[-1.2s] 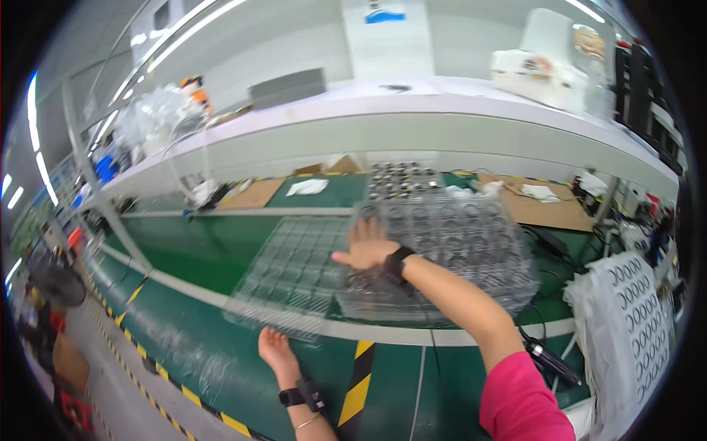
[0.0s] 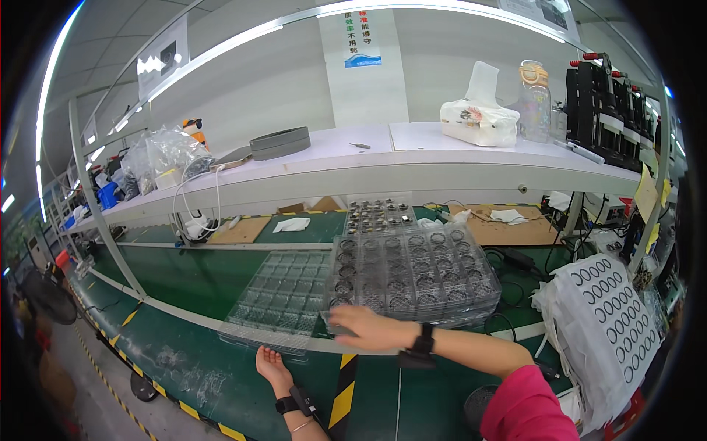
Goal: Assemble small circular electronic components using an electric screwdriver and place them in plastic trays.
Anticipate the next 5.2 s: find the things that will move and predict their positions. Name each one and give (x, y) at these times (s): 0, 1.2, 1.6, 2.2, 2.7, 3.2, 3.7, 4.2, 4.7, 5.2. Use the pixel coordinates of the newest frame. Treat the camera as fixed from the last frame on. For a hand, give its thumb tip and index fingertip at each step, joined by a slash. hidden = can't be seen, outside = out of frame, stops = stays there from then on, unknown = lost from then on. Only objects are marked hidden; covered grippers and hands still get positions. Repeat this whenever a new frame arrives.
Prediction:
bunch of black rings: hidden (604, 340) (611, 331) (609, 312) (617, 301) (618, 284) (615, 288) (607, 290) (609, 282) (606, 282)
small bunch of black rings: hidden hidden hidden (591, 327) (600, 317) (601, 321) (606, 310) (599, 297) (602, 296) (592, 282)
left hand: (257, 348)/(262, 344) (301, 325)/(303, 323) (501, 365)/(507, 358) (589, 323)/(600, 319) (595, 319)/(598, 318) (599, 313)/(603, 310) (601, 299)/(603, 295) (591, 304)/(592, 298) (599, 303)/(600, 297) (592, 291)/(594, 279)
right hand: (340, 344)/(334, 323) (609, 337)/(610, 332) (613, 327)/(612, 323) (611, 308)/(609, 303) (619, 297)/(616, 292) (619, 284)/(616, 280) (615, 285)/(612, 282) (610, 285)/(604, 281) (608, 281)/(605, 276) (607, 279)/(603, 275)

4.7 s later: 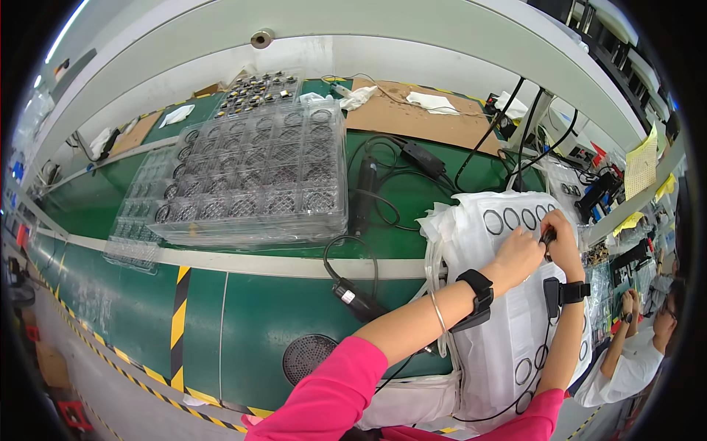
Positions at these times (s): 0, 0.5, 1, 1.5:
bunch of black rings: (548, 239) (545, 236) (364, 340) (253, 310)
small bunch of black rings: (532, 254) (523, 229) (304, 304) (199, 304)
left hand: (526, 260)/(530, 254) (519, 241)/(526, 227) (302, 315)/(306, 298) (219, 326)/(210, 313)
right hand: (548, 236)/(545, 228) (548, 233)/(542, 225) (372, 340)/(356, 325) (271, 325)/(245, 309)

